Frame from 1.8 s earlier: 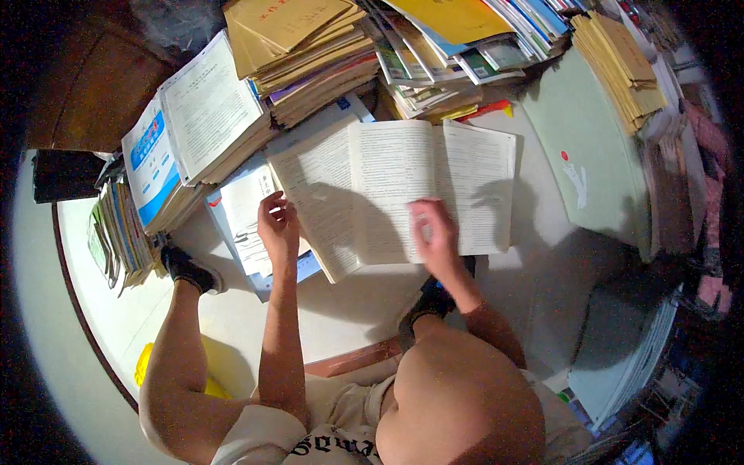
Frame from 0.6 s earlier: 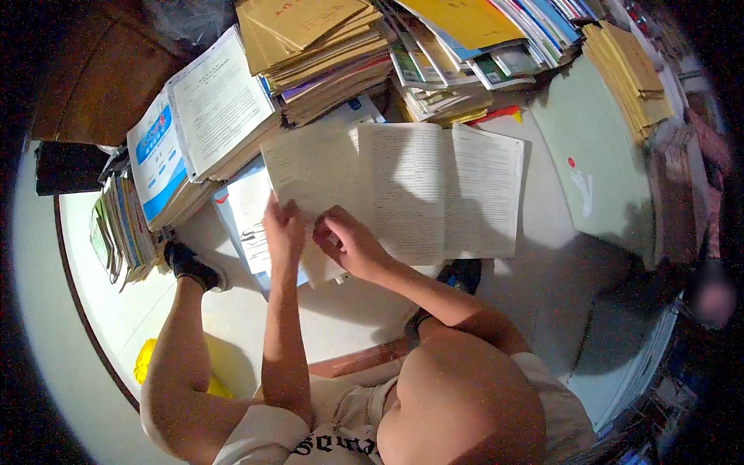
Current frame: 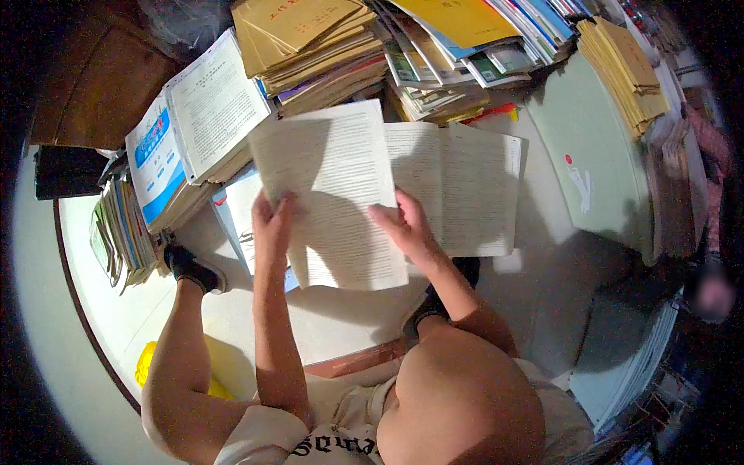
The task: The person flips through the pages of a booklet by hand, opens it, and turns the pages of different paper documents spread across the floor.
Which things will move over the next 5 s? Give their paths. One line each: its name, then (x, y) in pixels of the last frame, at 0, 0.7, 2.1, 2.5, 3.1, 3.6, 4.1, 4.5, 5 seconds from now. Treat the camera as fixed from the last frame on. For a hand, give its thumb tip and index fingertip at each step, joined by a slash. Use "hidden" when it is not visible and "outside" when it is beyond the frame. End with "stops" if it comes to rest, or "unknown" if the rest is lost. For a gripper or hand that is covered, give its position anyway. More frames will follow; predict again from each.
folded printed paper booklet: (332, 193) (371, 193) (448, 194) (452, 196) (439, 193) stops
left hand: (288, 197)/(284, 184) (380, 215)/(381, 207) (374, 209)/(373, 197) (383, 216)/(376, 204) (359, 214)/(353, 200) (301, 209)/(288, 199) (300, 211)/(289, 203) (298, 212)/(291, 203) (308, 209)/(298, 198)
right hand: (371, 209)/(372, 194) (394, 224)/(400, 206) (517, 219)/(521, 208) (518, 218)/(522, 207) (502, 211)/(517, 196) (369, 230)/(365, 210) (324, 242)/(326, 208) (323, 242)/(327, 208) (329, 232)/(332, 210)

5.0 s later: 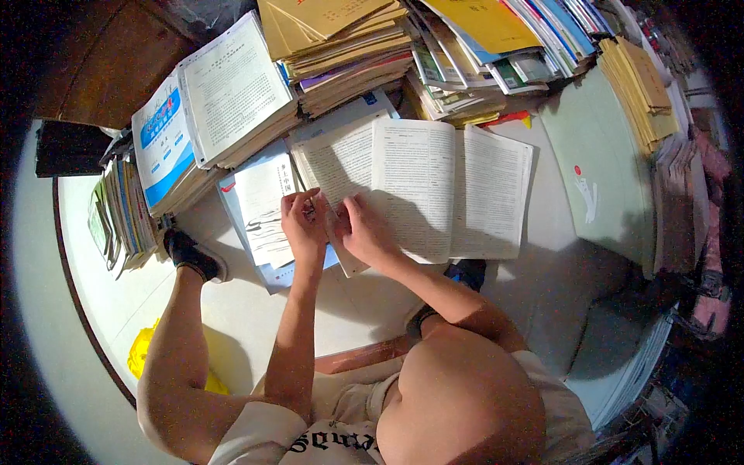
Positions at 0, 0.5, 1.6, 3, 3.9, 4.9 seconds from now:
folded printed paper booklet: (339, 180) (327, 190) (403, 194) (427, 198) (472, 199) (467, 197)
left hand: (322, 201)/(312, 189) (295, 191)/(294, 187) (412, 220)/(406, 209) (409, 211)/(406, 189) (408, 214)/(412, 194) (382, 199)/(373, 181)
right hand: (341, 226)/(345, 204) (336, 231)/(337, 214) (430, 211)/(432, 199) (437, 221)/(443, 217) (532, 216)/(534, 215) (448, 258)/(440, 218)

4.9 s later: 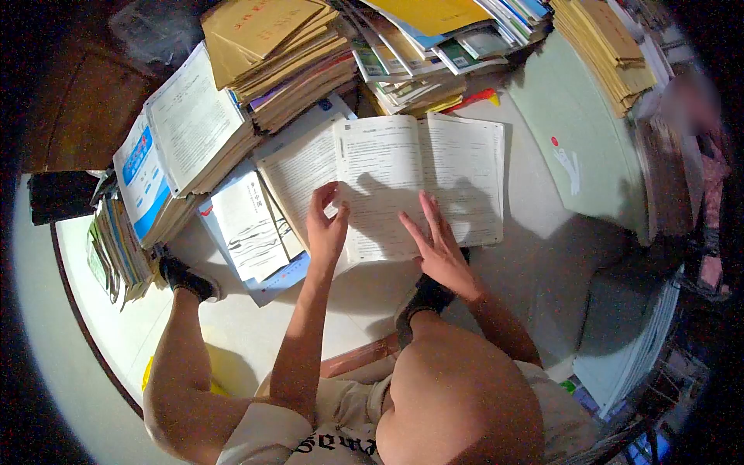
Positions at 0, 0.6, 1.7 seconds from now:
folded printed paper booklet: (418, 188) (410, 200) (519, 225)
left hand: (346, 202)/(335, 185) (379, 206)/(376, 202) (402, 314)/(446, 281)
right hand: (422, 251)/(405, 213) (418, 266)/(412, 221) (507, 196)/(498, 175)

